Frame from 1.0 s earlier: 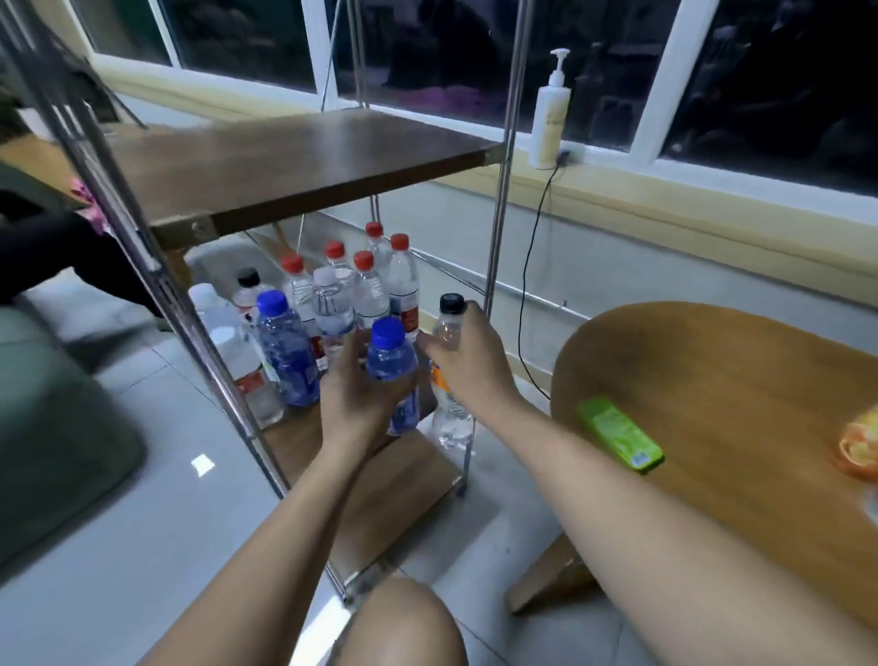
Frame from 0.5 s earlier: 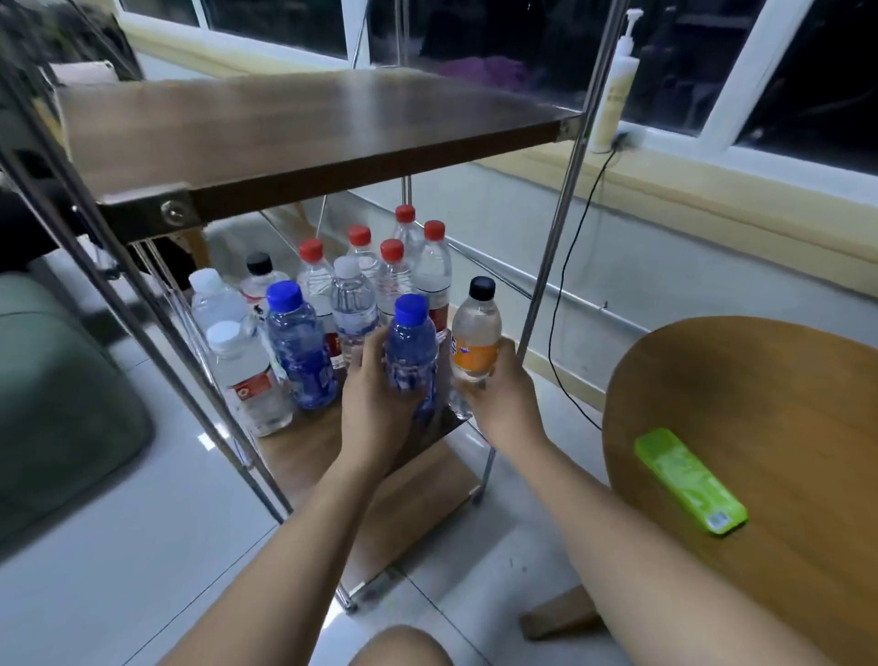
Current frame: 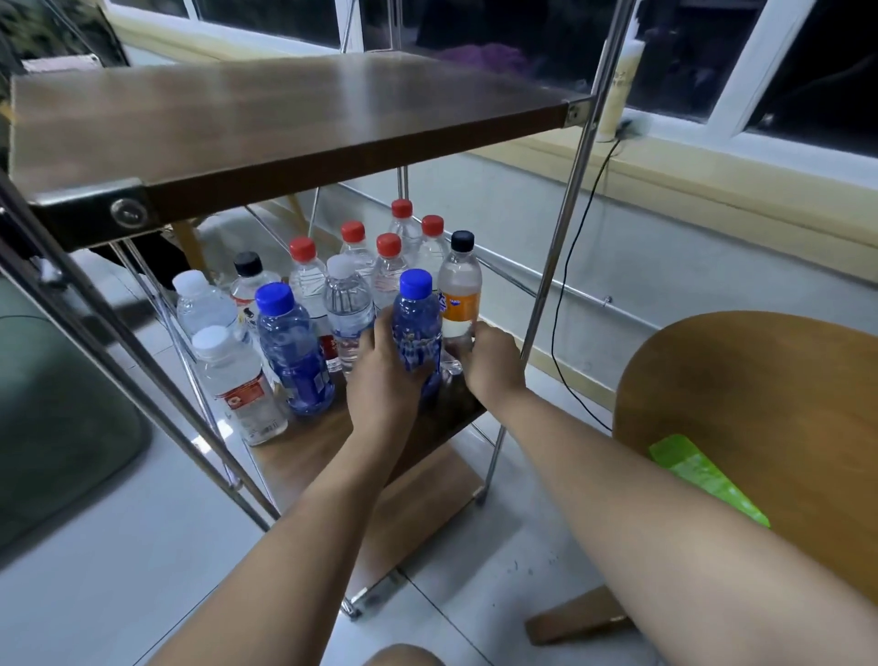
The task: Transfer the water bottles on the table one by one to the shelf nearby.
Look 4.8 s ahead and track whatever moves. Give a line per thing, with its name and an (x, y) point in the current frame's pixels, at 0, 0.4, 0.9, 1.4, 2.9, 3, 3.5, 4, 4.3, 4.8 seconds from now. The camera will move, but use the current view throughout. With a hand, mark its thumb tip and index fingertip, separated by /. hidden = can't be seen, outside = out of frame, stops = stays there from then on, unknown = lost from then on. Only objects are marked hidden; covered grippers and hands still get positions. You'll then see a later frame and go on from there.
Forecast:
water bottle with red cap and red label: hidden hidden outside outside (685, 501) (601, 472) (359, 393) (331, 373) stops
water bottle with green cap and green label: hidden hidden outside outside outside (762, 499) (416, 395) (384, 362) (377, 357) (377, 354)
left hand: (427, 367)/(388, 303) (439, 361)/(394, 324) (722, 410)/(678, 372) outside (703, 552)/(672, 486) (622, 526)/(586, 466) (388, 409)/(344, 393) (362, 387)/(322, 371) (361, 395)/(307, 373) (528, 416)/(503, 398)
right hand: (446, 342)/(460, 348) (467, 336)/(481, 332) (782, 414)/(790, 395) outside outside (737, 360)/(739, 367) (397, 338)/(411, 333) (369, 366)/(399, 351) (382, 376)/(403, 381) (587, 377)/(599, 376)

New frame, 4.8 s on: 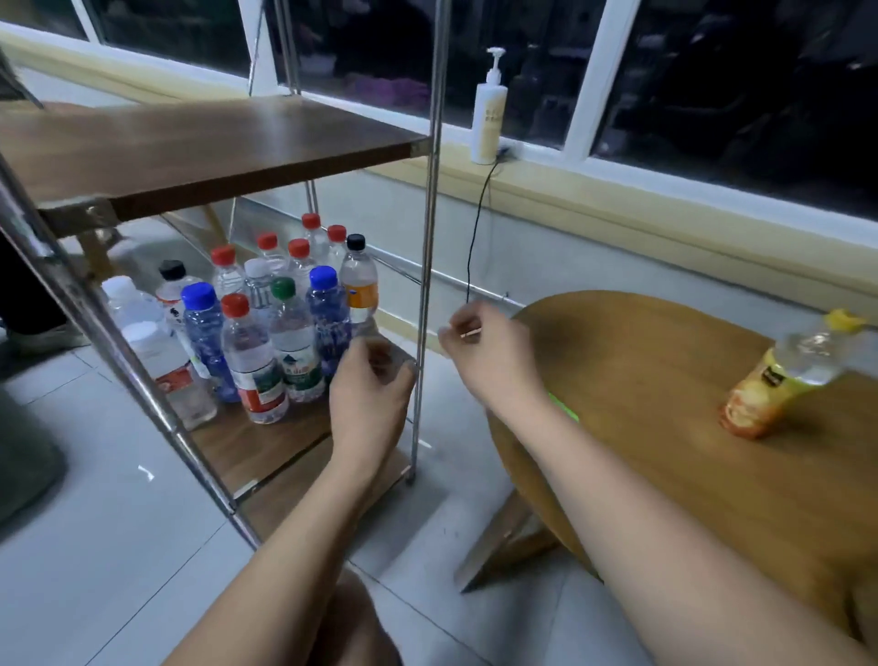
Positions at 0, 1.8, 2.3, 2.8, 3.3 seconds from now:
juice bottle with yellow cap: (787, 376) (417, 372) (257, 405) (228, 413) (215, 394)
left hand: (410, 365)/(390, 354) (412, 346)/(382, 306) (254, 383)/(242, 355) (262, 426)/(236, 376) (222, 446)/(227, 425)
right hand: (446, 331)/(454, 329) (400, 393)/(425, 364) unknown

